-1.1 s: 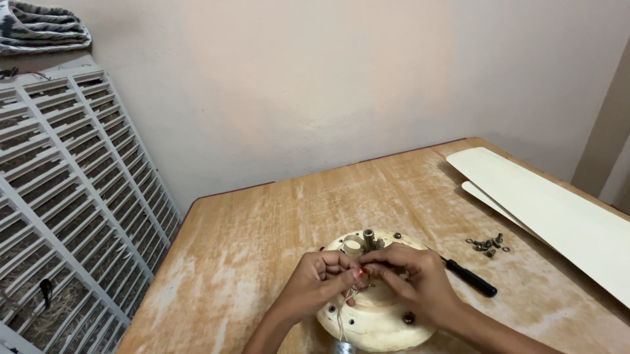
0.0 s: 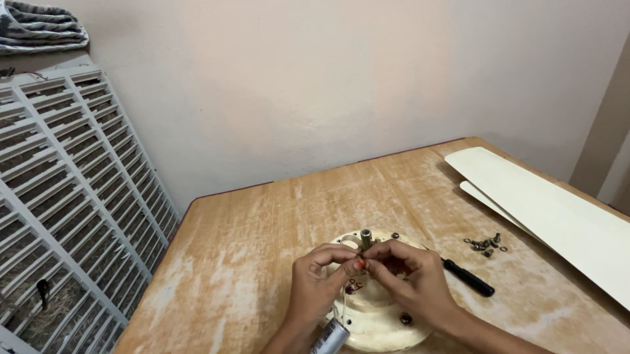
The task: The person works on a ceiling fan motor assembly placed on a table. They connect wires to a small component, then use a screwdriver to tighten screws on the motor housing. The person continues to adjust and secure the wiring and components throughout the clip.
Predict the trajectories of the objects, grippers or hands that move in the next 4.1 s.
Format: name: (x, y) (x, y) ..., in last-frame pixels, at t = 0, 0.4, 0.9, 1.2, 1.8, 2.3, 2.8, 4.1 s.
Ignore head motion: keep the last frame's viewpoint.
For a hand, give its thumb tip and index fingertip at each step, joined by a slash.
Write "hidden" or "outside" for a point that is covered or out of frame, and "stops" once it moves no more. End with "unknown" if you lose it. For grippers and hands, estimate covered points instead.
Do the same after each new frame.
left hand: (360, 264)/(358, 258) (357, 262)/(357, 256) (361, 265)/(353, 240) (357, 258)/(359, 251) (352, 255)/(357, 255) (359, 261)/(358, 258) (364, 264)/(365, 260) (359, 266)/(360, 253)
right hand: (372, 266)/(367, 255) (372, 268)/(366, 259) (373, 267)/(365, 257) (375, 268)/(366, 257) (363, 279)/(373, 296) (366, 275)/(364, 259) (373, 267)/(361, 256) (372, 267)/(363, 253)

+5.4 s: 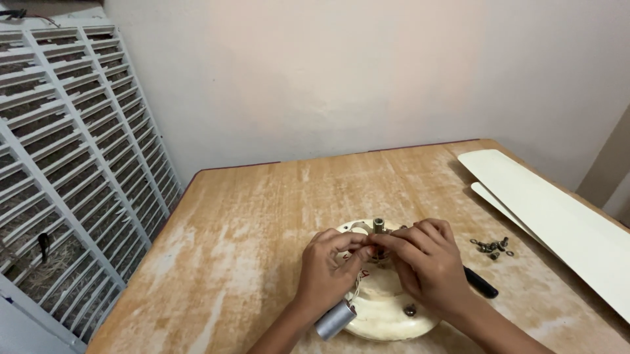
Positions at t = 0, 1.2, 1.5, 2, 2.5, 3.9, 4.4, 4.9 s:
silver cylindrical capacitor with white wires: (336, 320) (330, 314) (331, 316) (329, 314) (331, 315) (334, 320) (330, 318) (324, 309)
left hand: (370, 252)/(368, 241) (360, 244)/(362, 243) (365, 248)/(367, 248) (372, 250)/(372, 248) (379, 265)/(374, 251) (377, 258)/(377, 245) (375, 269)/(373, 250) (358, 249)/(361, 237)
right hand: (389, 251)/(377, 236) (375, 257)/(377, 247) (380, 256)/(378, 248) (383, 254)/(378, 239) (393, 252)/(383, 243) (384, 257)/(365, 250) (381, 259)/(378, 257) (368, 323)/(372, 245)

